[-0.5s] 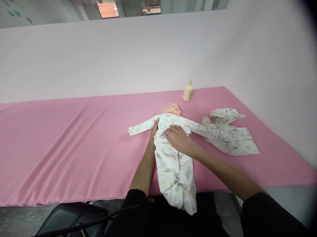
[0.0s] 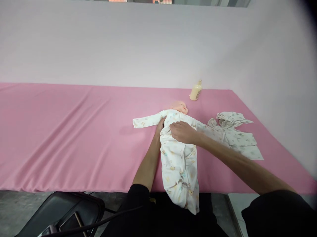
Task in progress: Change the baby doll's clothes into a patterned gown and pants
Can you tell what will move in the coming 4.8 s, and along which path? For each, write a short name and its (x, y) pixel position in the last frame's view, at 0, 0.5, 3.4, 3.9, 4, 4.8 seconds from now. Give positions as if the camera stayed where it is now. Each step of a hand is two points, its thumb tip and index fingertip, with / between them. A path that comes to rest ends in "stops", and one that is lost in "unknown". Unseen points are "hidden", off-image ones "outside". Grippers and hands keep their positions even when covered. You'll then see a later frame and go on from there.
baby doll in patterned top: hidden (173, 118) hidden hidden hidden (177, 124)
right hand: (174, 132)/(173, 133) (180, 116)/(179, 116) (178, 141)/(172, 137) (195, 135)/(192, 132) (195, 134)/(192, 133) (195, 123)/(192, 124)

